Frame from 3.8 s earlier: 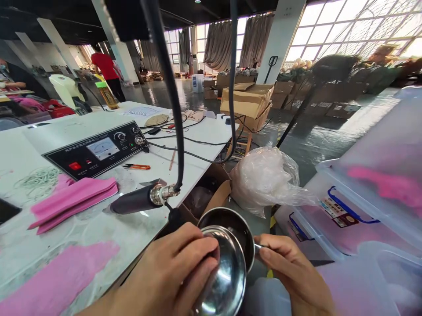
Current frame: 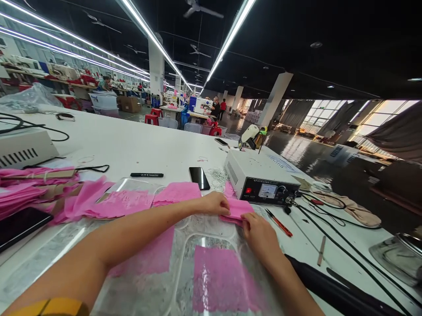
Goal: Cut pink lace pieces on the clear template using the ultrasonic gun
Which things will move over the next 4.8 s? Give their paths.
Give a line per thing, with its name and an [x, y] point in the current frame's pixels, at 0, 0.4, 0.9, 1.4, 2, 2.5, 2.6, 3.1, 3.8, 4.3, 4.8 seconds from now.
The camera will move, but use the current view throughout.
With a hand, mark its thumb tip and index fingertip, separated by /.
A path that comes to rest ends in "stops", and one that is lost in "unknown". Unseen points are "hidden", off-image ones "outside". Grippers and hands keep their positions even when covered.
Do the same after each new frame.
thin pink fabric piece: [237, 207] [237, 207] [234, 205] [234, 205] [236, 206] [235, 204] [234, 205] [224, 269] [230, 278] [236, 279] [238, 278]
left hand: [231, 214]/[227, 211] [224, 215]/[225, 209] [223, 211]/[219, 210] [218, 211]/[218, 214] [233, 211]/[229, 208] [235, 197]/[230, 198] [233, 194]/[228, 198] [207, 287]/[206, 296] [195, 300]/[202, 308] [224, 307]/[234, 287] [226, 300]/[230, 287]
right hand: [246, 219]/[240, 218] [241, 218]/[236, 212] [235, 213]/[231, 216] [230, 208]/[235, 215] [235, 215]/[235, 222] [243, 208]/[240, 206] [246, 208]/[242, 207] [256, 294]/[242, 291] [277, 299]/[266, 292] [273, 297]/[272, 308] [267, 285]/[265, 279]

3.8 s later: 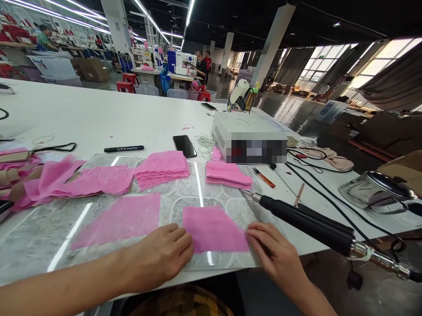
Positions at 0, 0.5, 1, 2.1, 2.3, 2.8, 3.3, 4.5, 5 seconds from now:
thin pink fabric piece: [214, 229] [220, 229] [221, 228] [200, 215] [197, 214] [215, 231] [152, 223] [136, 221] [140, 232]
thin pink fabric piece: hidden hidden hidden hidden hidden [227, 247] [199, 242] stops
left hand: [181, 251]/[189, 255] [208, 251]/[218, 235] [210, 246]/[214, 235] [234, 232]/[242, 240] [239, 234]/[243, 240] [221, 213]/[217, 223] [127, 199]/[124, 208] [78, 249]/[99, 232] [80, 262]/[109, 245]
right hand: [254, 237]/[245, 234] [251, 236]/[251, 243] [246, 229]/[245, 225] [243, 229]/[243, 224] [241, 227]/[243, 225] [247, 234]/[244, 237] unknown

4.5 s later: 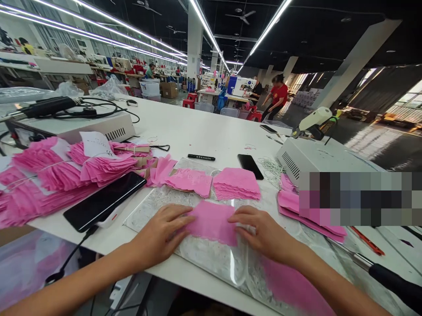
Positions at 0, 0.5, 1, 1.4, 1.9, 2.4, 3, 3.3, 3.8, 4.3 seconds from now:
thin pink fabric piece: [211, 221] [213, 233] [201, 215] stops
thin pink fabric piece: [293, 286] [293, 286] [300, 271] [291, 269] [297, 277] stops
black ultrasonic gun: [399, 289] [399, 289] [399, 289] [399, 289] [399, 289] [399, 289] outside outside outside outside
left hand: [186, 229]/[195, 220] [184, 240]/[204, 235] [263, 271]/[288, 271] [268, 266]/[285, 256] [265, 268]/[277, 257] [267, 273]/[272, 259] [315, 293]/[334, 286] [317, 297]/[330, 287] [318, 300]/[330, 290] [318, 302]/[331, 291]
right hand: [237, 223]/[227, 224] [250, 257]/[236, 250] outside/[360, 297] outside/[354, 294] outside/[346, 296] unknown

